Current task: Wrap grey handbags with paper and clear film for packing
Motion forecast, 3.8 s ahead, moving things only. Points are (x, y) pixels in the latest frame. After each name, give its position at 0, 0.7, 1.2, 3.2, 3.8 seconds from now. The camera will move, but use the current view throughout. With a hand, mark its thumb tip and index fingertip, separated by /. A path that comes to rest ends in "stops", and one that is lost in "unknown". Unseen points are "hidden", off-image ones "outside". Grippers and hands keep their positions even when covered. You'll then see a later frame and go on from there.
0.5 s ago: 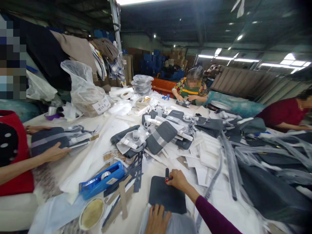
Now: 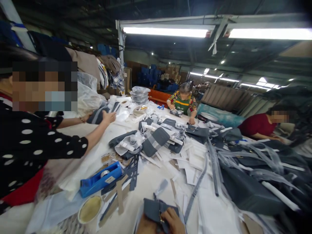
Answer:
grey handbag with paper wrapping: (159, 220) outside outside outside outside
left hand: (164, 233)/(169, 218) outside/(153, 212) outside/(150, 211) outside/(148, 217) (153, 232)/(162, 219)
right hand: (164, 225)/(162, 224) (164, 223)/(165, 227) (160, 230)/(159, 231) unknown

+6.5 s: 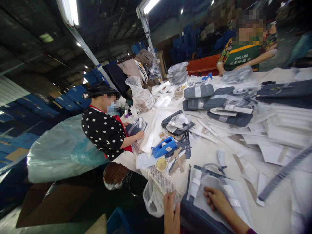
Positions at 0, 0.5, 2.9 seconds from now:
grey handbag with paper wrapping: (213, 201) (218, 207) (219, 210)
left hand: (176, 203)/(178, 193) (196, 204)/(201, 199) (189, 193)/(192, 188)

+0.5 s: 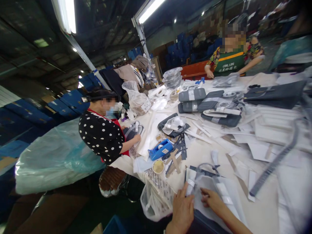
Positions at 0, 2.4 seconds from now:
left hand: (191, 202)/(195, 196) (183, 191)/(186, 187)
right hand: (200, 194)/(197, 190) (242, 211)/(240, 208)

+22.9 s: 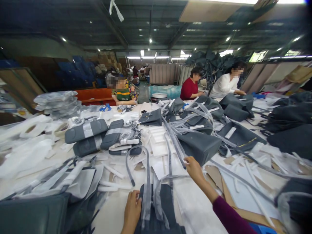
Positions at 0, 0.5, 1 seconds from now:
white wrapping paper piece: hidden (153, 140) (155, 128)
right hand: (188, 164)/(184, 162) (155, 140)/(156, 136) (161, 133)/(162, 134)

